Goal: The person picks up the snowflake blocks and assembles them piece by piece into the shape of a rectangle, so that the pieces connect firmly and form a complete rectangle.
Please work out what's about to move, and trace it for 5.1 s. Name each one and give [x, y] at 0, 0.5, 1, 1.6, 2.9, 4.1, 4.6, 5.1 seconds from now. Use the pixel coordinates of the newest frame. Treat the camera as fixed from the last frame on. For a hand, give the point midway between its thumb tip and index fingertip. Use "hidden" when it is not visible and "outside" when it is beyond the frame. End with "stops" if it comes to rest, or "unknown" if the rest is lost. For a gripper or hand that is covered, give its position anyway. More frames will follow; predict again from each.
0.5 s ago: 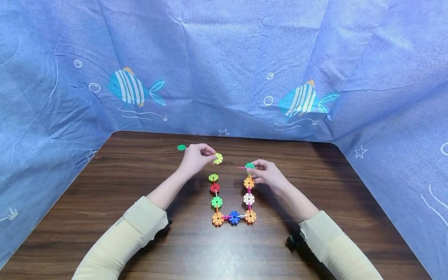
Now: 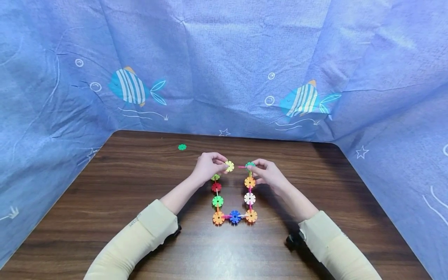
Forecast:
yellow snowflake block: [229, 166] [235, 168] [235, 168] [235, 167] [239, 168] stops
green snowflake block: [182, 147] [182, 147] [182, 147] [182, 147] [182, 147] [185, 151] [188, 155] [191, 152]
left hand: [228, 164] [233, 167] [234, 166] [234, 165] [192, 146] [183, 152] [188, 154] [191, 151]

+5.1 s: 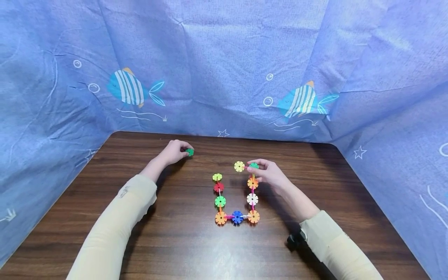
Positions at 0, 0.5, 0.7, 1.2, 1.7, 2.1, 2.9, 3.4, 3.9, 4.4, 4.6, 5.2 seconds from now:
yellow snowflake block: [239, 166] [239, 166] [239, 165] [239, 165] [239, 165] [238, 166] [240, 170] [239, 170] [239, 171] [238, 172] [237, 172] [236, 175]
green snowflake block: [190, 152] [202, 151] [208, 152] [221, 160] [228, 163] [231, 165] [234, 167] [233, 168] [231, 169] [230, 170] [230, 171] [228, 174]
left hand: [190, 152] [201, 150] [207, 151] [220, 159] [227, 163] [229, 164] [233, 168] [233, 169] [227, 169] [217, 176] stops
right hand: [248, 167] [247, 167] [247, 167] [247, 167] [246, 166] [246, 168] [240, 171] [239, 172] [239, 173] [238, 174] [238, 174] [236, 178]

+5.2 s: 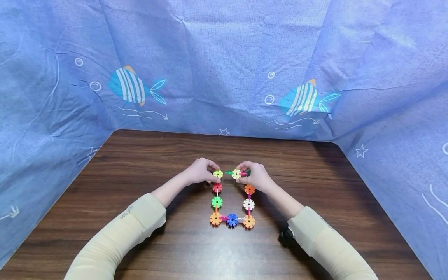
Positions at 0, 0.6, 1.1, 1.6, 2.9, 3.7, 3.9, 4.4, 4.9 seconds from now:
multicolored snowflake block frame: [233, 201] [233, 200] [233, 200] [232, 199] [233, 198] [233, 196] [233, 193] [234, 188] [234, 187]
yellow snowflake block: [237, 173] [235, 174] [235, 174] [235, 176] [236, 174] [238, 173] [243, 172] [249, 170] [251, 172]
green snowflake block: [229, 173] [228, 173] [228, 174] [229, 172] [229, 169] [233, 169] [238, 168] [245, 166] [247, 166]
left hand: [220, 176] [222, 174] [220, 171] [222, 170] [222, 168] [218, 166] [213, 173] [208, 190] [206, 187]
right hand: [237, 176] [235, 176] [232, 177] [231, 174] [231, 171] [235, 170] [241, 169] [248, 170] [250, 172]

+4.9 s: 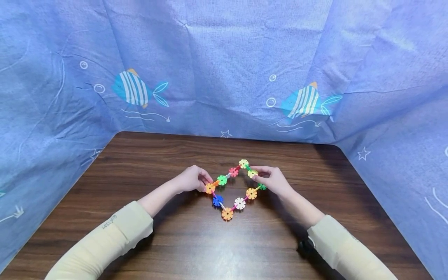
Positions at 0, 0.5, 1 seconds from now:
multicolored snowflake block frame: [236, 189] [233, 184] [235, 176]
left hand: [208, 189] [207, 175] [212, 165]

